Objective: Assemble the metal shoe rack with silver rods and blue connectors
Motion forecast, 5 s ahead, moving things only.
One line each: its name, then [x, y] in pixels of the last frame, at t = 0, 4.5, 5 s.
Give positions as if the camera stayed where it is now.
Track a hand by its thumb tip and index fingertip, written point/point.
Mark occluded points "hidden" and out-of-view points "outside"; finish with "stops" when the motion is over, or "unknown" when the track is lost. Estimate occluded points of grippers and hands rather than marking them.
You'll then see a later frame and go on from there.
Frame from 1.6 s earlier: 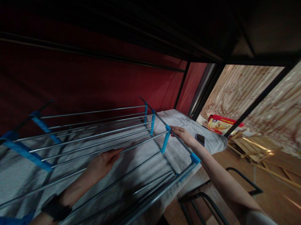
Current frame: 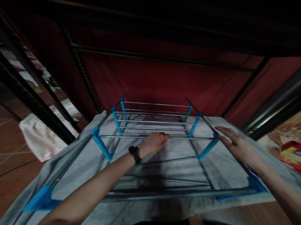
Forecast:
left hand: [167, 141]/[170, 138] [188, 123]/[189, 121] [189, 119]/[192, 120]
right hand: [219, 137]/[213, 129] [201, 117]/[196, 116] [200, 117]/[195, 116]

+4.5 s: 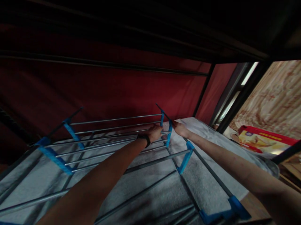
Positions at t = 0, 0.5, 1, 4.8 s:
left hand: [161, 135]/[163, 132] [161, 131]/[165, 130] [164, 129]/[168, 128] [148, 195]/[151, 188]

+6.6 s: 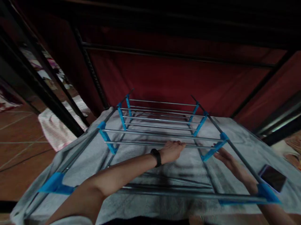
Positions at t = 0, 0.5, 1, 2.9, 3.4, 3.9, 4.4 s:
silver metal rod: [162, 144] [165, 144] [167, 144] [167, 148] [168, 147] stops
right hand: [222, 155]/[216, 147] [203, 166]/[191, 157] [188, 152]/[182, 145] [132, 149]/[122, 146] [127, 148]/[122, 144] stops

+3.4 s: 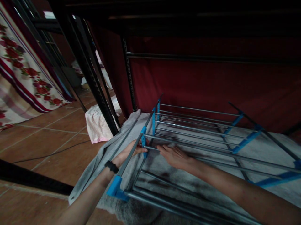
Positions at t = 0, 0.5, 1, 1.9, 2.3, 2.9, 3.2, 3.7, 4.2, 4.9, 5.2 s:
silver metal rod: [202, 160] [202, 159] [203, 158] [203, 159] [201, 159] [202, 159] [201, 159] [202, 158] [205, 158] [218, 158] [218, 158]
right hand: [163, 154]/[157, 149] [162, 154]/[156, 149] [162, 152]/[157, 147] [161, 151]/[157, 149] [161, 151]/[158, 148] [161, 151]/[158, 146] [167, 153]/[167, 153] [166, 151]/[167, 152] [174, 160]/[164, 150] outside [300, 170]/outside

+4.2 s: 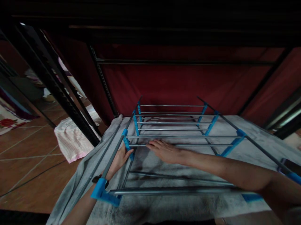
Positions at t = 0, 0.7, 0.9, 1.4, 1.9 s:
metal shoe rack with blue connectors: [172, 136] [177, 135] [177, 134] [177, 132] [179, 130]
silver metal rod: [180, 145] [184, 140] stops
left hand: [132, 150]/[131, 146] [134, 155]/[132, 156] [134, 155]/[131, 157] [136, 152]/[132, 154] [137, 150]/[132, 153]
right hand: [156, 154]/[147, 147] [245, 138]/[241, 138] [237, 137]/[244, 143] [246, 133]/[253, 141] [244, 130]/[251, 138]

